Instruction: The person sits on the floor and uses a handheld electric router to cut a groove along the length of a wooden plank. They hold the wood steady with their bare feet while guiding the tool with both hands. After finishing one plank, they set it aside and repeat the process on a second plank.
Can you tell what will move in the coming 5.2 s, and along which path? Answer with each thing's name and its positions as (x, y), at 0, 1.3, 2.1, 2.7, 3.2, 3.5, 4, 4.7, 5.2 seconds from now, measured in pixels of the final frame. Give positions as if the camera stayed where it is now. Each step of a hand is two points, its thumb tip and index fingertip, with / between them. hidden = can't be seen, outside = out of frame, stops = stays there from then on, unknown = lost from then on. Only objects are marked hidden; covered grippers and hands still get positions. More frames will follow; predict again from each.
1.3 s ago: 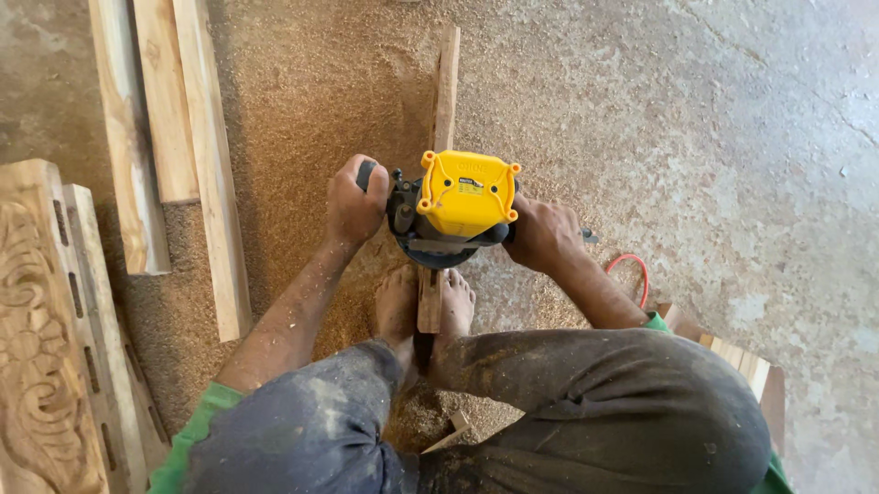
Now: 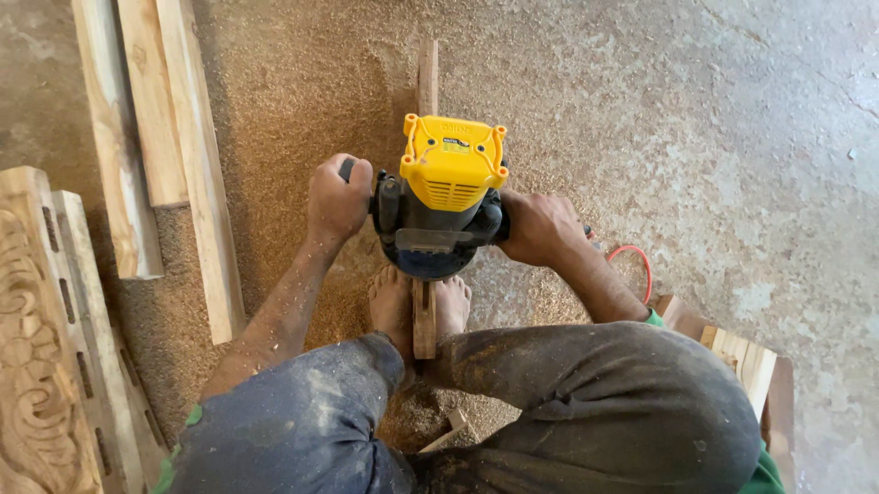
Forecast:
yellow and black electric router: (442, 189) (442, 231) (442, 188) (440, 208) (444, 211) (441, 173) (440, 169) (439, 211) (443, 205)
left hand: (361, 162)/(363, 173) (360, 187)/(363, 195) (360, 162)/(363, 170) (358, 171)/(362, 177) (362, 172)/(363, 178) (360, 149)/(363, 161) (361, 142)/(362, 153) (362, 165)/(363, 172) (363, 163)/(365, 170)
right hand: (491, 230)/(502, 214) (493, 234)/(499, 221) (491, 223)/(497, 207) (493, 226)/(500, 214) (494, 230)/(499, 213) (493, 211)/(503, 201) (490, 206)/(504, 198) (491, 223)/(499, 209) (490, 218)/(498, 204)

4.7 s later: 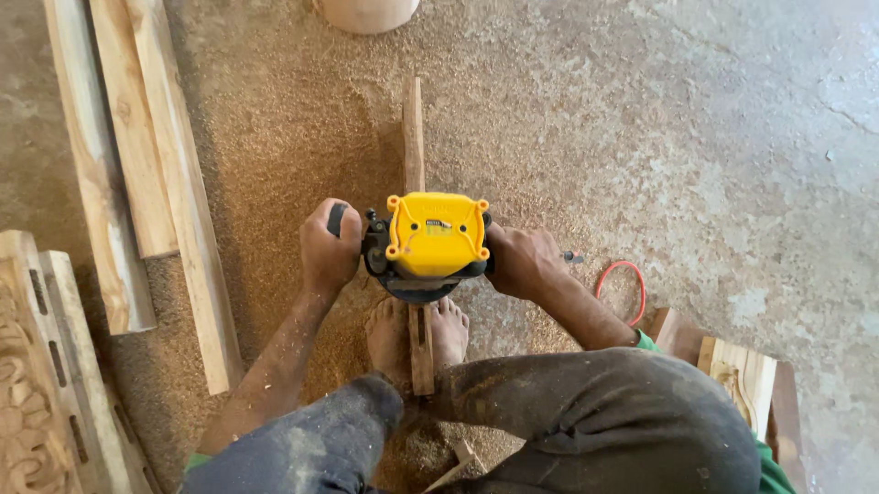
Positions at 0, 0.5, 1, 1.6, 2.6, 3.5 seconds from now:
yellow and black electric router: (431, 244) (434, 238) (434, 234) (433, 217) (435, 216) (436, 202)
left hand: (351, 205)/(353, 211) (352, 203)/(354, 209) (353, 198)/(355, 205) (352, 191)/(355, 200) (353, 187)/(355, 196) (354, 176)/(356, 184)
right hand: (483, 251)/(490, 237) (482, 247)/(489, 232) (483, 241)/(489, 231) (485, 237)/(493, 229) stops

